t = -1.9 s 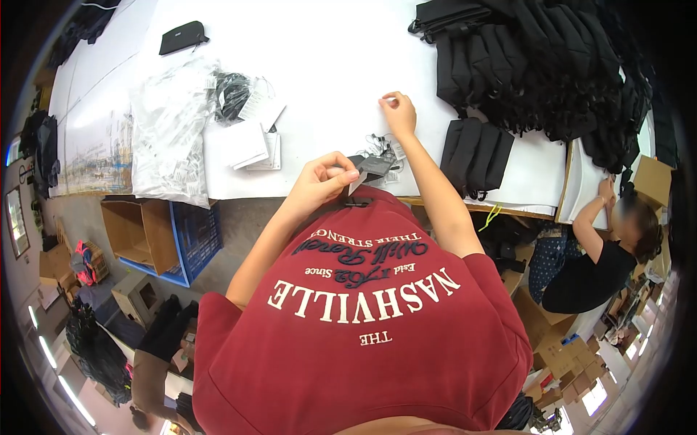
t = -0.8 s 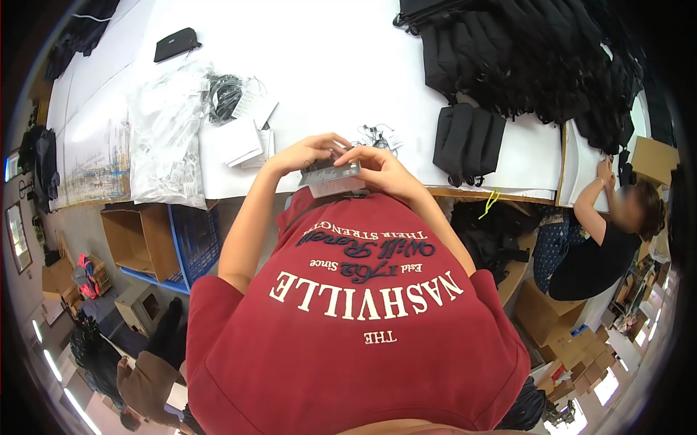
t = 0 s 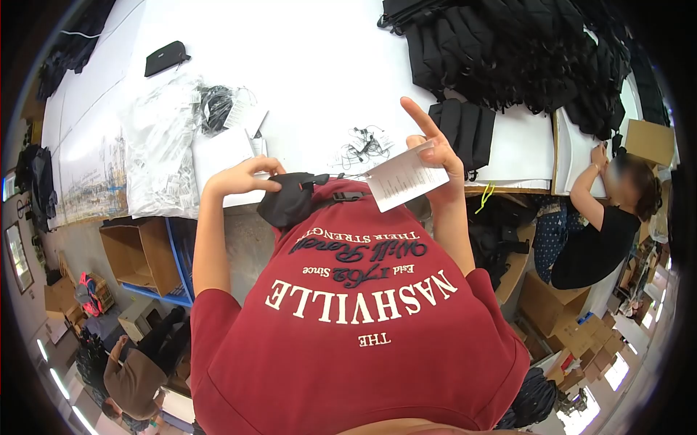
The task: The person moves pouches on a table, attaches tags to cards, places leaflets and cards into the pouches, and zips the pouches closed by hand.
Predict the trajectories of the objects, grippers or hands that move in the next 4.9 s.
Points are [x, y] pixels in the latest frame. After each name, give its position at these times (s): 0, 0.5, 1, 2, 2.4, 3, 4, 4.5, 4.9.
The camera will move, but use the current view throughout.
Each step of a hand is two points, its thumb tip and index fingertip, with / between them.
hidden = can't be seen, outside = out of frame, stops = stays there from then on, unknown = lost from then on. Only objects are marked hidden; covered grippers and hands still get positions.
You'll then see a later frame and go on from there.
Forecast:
black zip pouch: [286, 200] [281, 195] [321, 164] [333, 175] [336, 175] [355, 174] [417, 152] [358, 132] [314, 119]
hang tag with white leaflet: [406, 176] [393, 167] [448, 100] [403, 91] [400, 86] hidden hidden hidden hidden
small white sachet: hidden hidden hidden hidden hidden hidden [330, 159] [356, 123] hidden
left hand: [276, 190]/[280, 180] [267, 193]/[265, 187] [298, 174]/[290, 167] [316, 186]/[311, 180] [318, 187]/[312, 179] [349, 183]/[349, 169] [332, 164]/[328, 150] [344, 134]/[341, 126] [325, 136]/[326, 118]
right hand: [433, 157]/[396, 103] [421, 150]/[390, 104] [465, 96]/[456, 115] [410, 80]/[397, 84] [409, 85]/[395, 97] [355, 160]/[362, 157] [437, 179]/[443, 173] [381, 158]/[380, 148] [356, 156]/[359, 145]

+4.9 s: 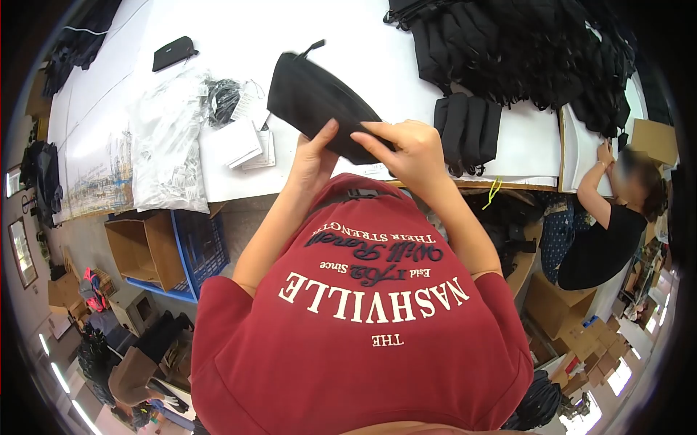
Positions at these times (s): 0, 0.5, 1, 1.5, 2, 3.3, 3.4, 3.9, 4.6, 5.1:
black zip pouch: [321, 107] [368, 129] [347, 112] [311, 90] [344, 107] [372, 118] [377, 121] [448, 132] stops
left hand: [331, 121]/[333, 106] [369, 134]/[368, 126] [346, 107]/[348, 102] [306, 88]/[309, 79] [296, 98]/[287, 80] [372, 158]/[387, 123] [326, 120]/[314, 90] [307, 138]/[314, 136] [251, 101]/[260, 102] [195, 44]/[175, 47]
right hand: [362, 138]/[366, 128] [421, 98]/[401, 87] [376, 128]/[381, 124] [371, 132]/[392, 103] [381, 139]/[382, 120] [407, 107]/[407, 112] [412, 107]/[410, 113] [508, 150]/[510, 147] [505, 146]/[499, 145] [503, 183]/[507, 180]

